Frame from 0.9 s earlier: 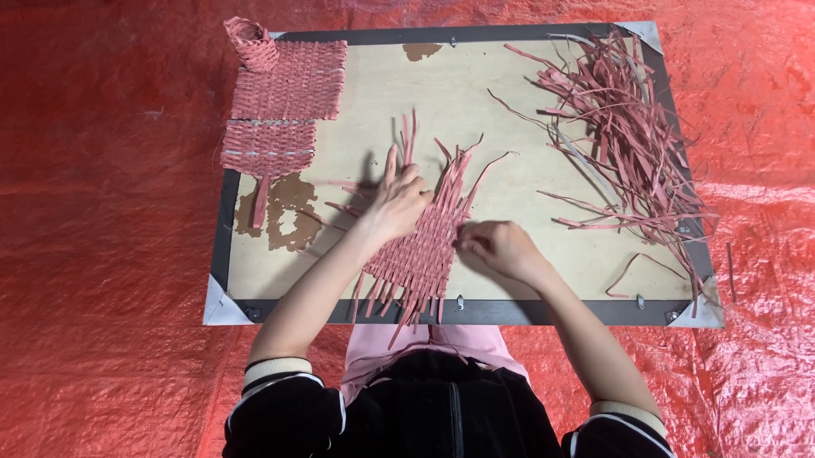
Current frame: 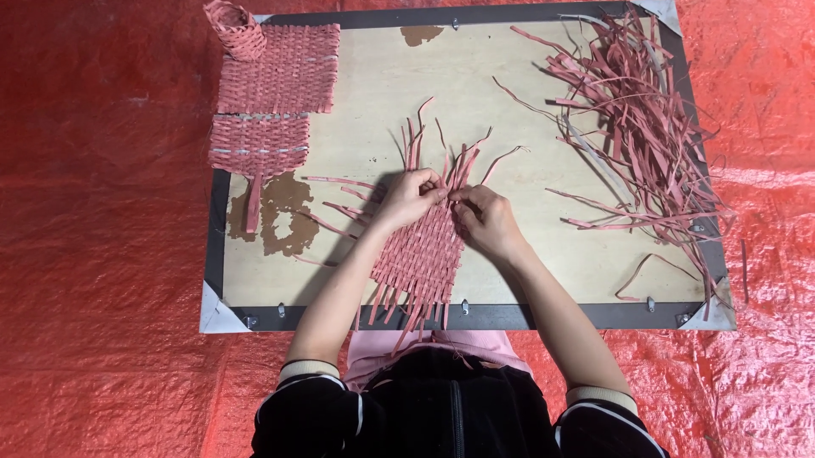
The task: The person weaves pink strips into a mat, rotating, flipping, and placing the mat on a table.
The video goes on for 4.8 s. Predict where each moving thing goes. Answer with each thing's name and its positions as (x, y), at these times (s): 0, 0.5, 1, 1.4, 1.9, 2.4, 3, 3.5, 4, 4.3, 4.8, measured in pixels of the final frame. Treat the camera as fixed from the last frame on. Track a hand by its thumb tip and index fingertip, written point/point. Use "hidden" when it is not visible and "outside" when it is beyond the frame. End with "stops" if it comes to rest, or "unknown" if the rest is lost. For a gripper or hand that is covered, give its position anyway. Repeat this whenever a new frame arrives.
pink woven mat with loose strip ends: (422, 249) (422, 254) (419, 260) (442, 262) (445, 204) (393, 229) (411, 210) (407, 209) (401, 212) (404, 216) (409, 217)
left hand: (443, 193)/(443, 189) (433, 232)/(436, 230) (417, 262)/(423, 250) (312, 264)/(318, 243) (323, 276)/(311, 261) (422, 262)/(408, 253) (436, 248)/(427, 232) (426, 250)/(417, 235) (424, 248)/(414, 242) (430, 256)/(419, 240) (433, 261)/(425, 251)
right hand: (458, 207)/(451, 197) (448, 228)/(450, 204) (438, 241)/(431, 236) (455, 225)/(458, 220) (555, 206)/(553, 203) (454, 295)/(449, 295) (479, 272)/(475, 282) (467, 280)/(473, 283) (464, 295)/(471, 292) (450, 274)/(455, 272) (442, 262)/(445, 260)

